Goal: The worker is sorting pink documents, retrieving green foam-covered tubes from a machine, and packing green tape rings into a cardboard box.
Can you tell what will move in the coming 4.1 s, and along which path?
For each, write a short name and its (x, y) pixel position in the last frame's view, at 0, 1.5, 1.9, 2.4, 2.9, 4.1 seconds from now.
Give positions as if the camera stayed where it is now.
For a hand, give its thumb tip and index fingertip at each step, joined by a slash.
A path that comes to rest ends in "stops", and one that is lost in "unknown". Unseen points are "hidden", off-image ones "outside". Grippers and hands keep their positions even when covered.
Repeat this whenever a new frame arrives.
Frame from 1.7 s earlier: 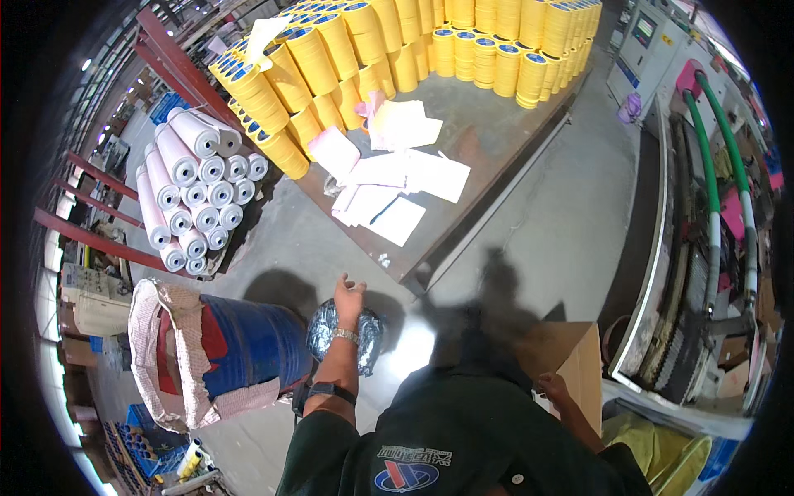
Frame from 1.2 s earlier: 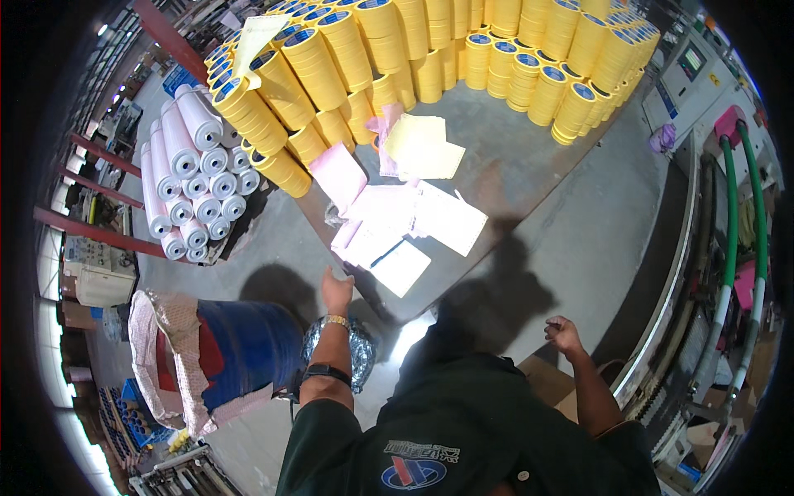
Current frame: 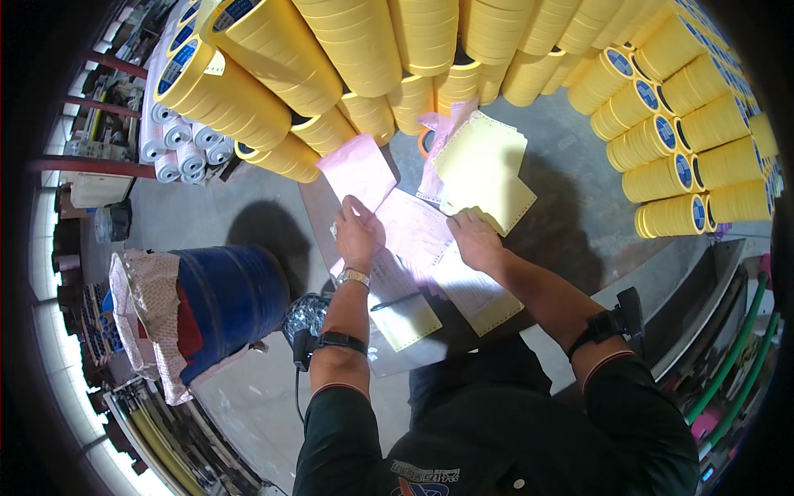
bundle of pink and yellow documents: (399, 226) (395, 273) (422, 239) (464, 177) (472, 192) (474, 193)
left hand: (367, 225)/(347, 199) (361, 273)/(342, 258) (387, 251)/(378, 230) (439, 168)/(404, 137) (446, 191)/(423, 179) (444, 195)/(399, 177)
right hand: (461, 236)/(453, 223) (471, 256)/(472, 247) (501, 198)/(503, 192) (494, 143)/(495, 129) (539, 216)/(553, 198) (556, 215)/(556, 215)

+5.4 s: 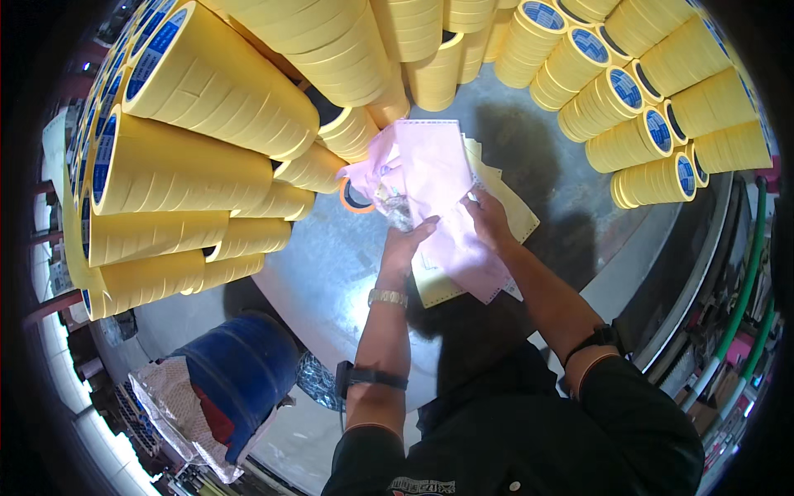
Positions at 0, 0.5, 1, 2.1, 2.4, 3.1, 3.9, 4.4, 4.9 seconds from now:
bundle of pink and yellow documents: (444, 208) (456, 202) (425, 230) (409, 251) (415, 246) (430, 259) (141, 24) outside (137, 13)
slim white utility knife: (473, 196) (506, 198) (560, 258) (468, 170) (457, 179) (472, 236) (569, 261) (537, 291) (510, 282)
left hand: (430, 224)/(430, 216) (437, 220)/(432, 198) (411, 261)/(399, 231) (397, 280)/(394, 270) (405, 268)/(411, 258) (421, 284)/(416, 276) (103, 70)/(104, 67) (79, 129)/(91, 118) (373, 211)/(360, 183)
right hand: (463, 200)/(464, 198) (498, 201)/(495, 204) (559, 252)/(550, 260) (474, 175)/(471, 168) (449, 191)/(455, 183) (467, 257)/(472, 249) (551, 258)/(548, 254) (522, 294)/(518, 293) (478, 300)/(472, 278)

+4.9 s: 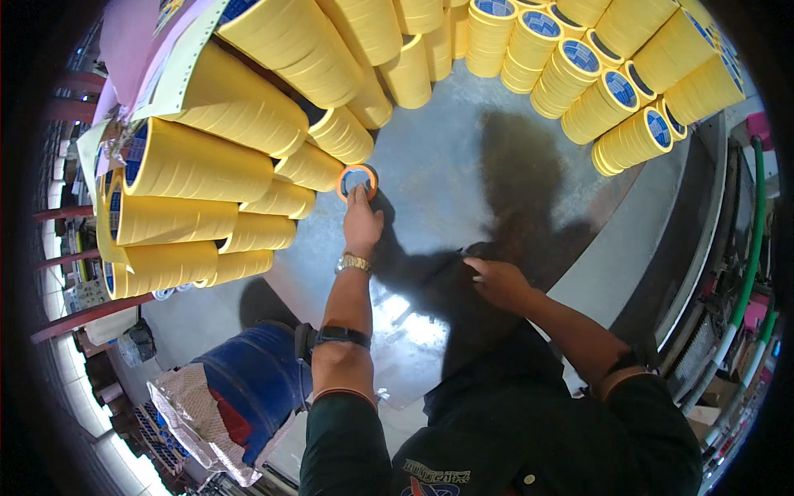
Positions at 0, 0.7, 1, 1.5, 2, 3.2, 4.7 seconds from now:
orange tape roll: (357, 184) (219, 220) (133, 79) (127, 98) (127, 98) (127, 98) hidden
dark pen: (469, 254) (453, 252) (427, 201) outside (184, 27) hidden hidden
slim white utility knife: (504, 260) (476, 255) (459, 208) outside outside hidden (415, 414)
left hand: (373, 208)/(358, 183) (246, 264)/(231, 253) (138, 110)/(133, 91) (271, 322)/(247, 307) (404, 377)/(392, 363) (414, 372)/(413, 374) (417, 418)/(420, 419)
right hand: (477, 283)/(469, 262) (477, 262)/(479, 255) (454, 211)/(462, 208) outside (203, 3)/outside (418, 376)/(387, 347) (426, 405)/(417, 405)

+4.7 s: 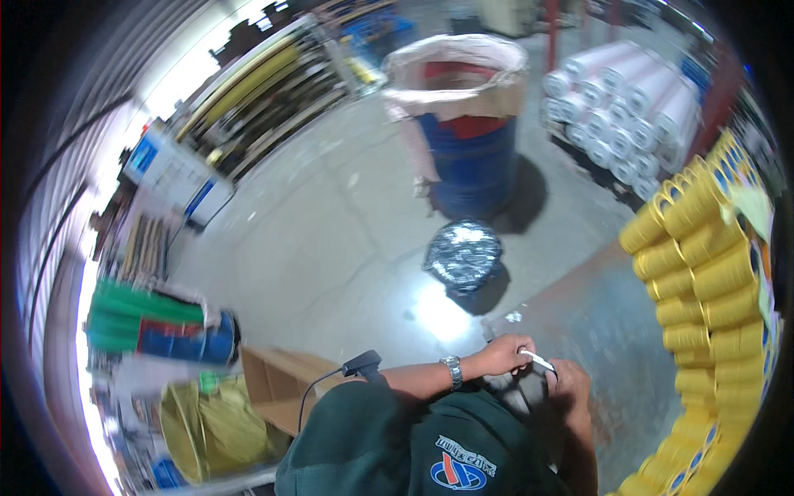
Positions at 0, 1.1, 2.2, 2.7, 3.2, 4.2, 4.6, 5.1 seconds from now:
slim white utility knife: (537, 360) (346, 311) (313, 339) (299, 340) (276, 333) (166, 264) (148, 232) (135, 220)
left hand: (531, 360)/(528, 362) (345, 318)/(347, 318) (316, 344)/(316, 341) (301, 345)/(303, 343) (275, 346)/(280, 344) (168, 269)/(168, 270) (149, 239)/(149, 239) (136, 224)/(135, 225)
right hand: (549, 372)/(552, 365) (356, 300)/(351, 298) (315, 324)/(316, 320) (300, 325)/(299, 321) (275, 322)/(271, 322) (248, 218)/(248, 217) (302, 215)/(303, 216) (218, 191)/(219, 192)

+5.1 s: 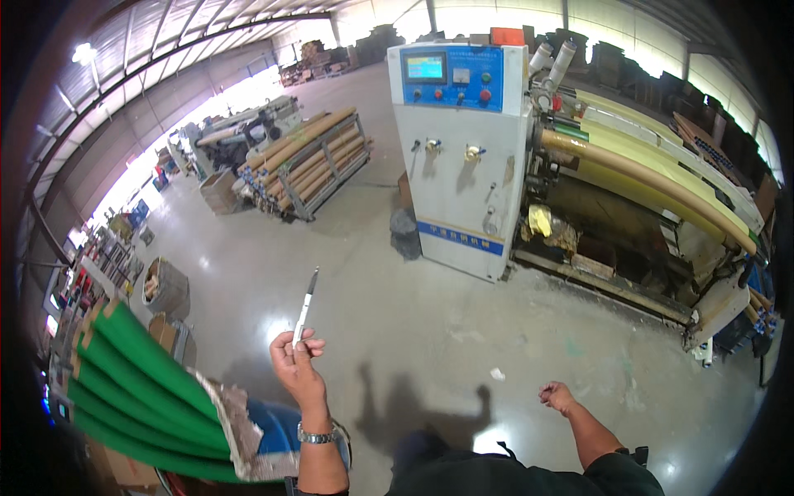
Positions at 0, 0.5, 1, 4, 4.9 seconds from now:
slim white utility knife: (305, 309) (336, 108) (405, 34) hidden hidden
left hand: (298, 341)/(294, 332) (326, 119)/(324, 115) (399, 39)/(398, 37) unknown
right hand: (541, 397)/(540, 393) (520, 389)/(518, 390) (528, 293)/(529, 290) outside outside

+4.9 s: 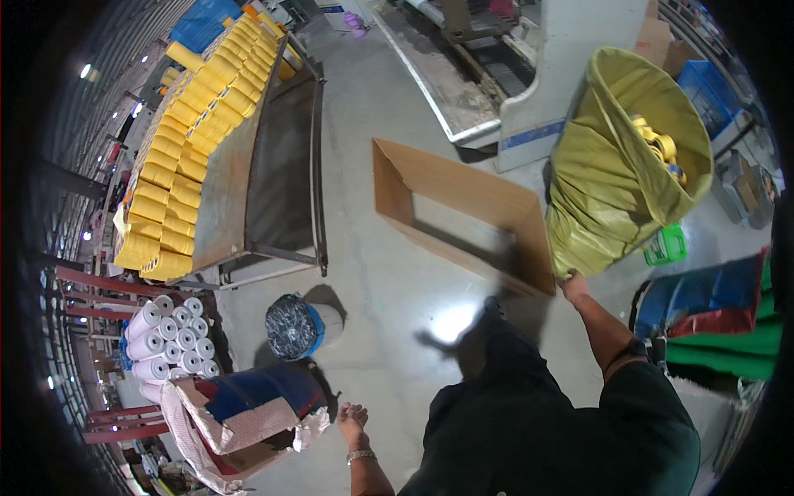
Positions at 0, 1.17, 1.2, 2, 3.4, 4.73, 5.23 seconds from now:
left hand: (354, 408)/(349, 404) (346, 274)/(343, 268) (343, 277)/(340, 273) (294, 162)/(297, 162) (338, 30)/(340, 31) (350, 38)/(351, 43) (348, 42)/(348, 45)
right hand: (557, 282)/(569, 271) (440, 299)/(449, 296) (440, 295)/(449, 294) (377, 196)/(387, 198) outside unknown

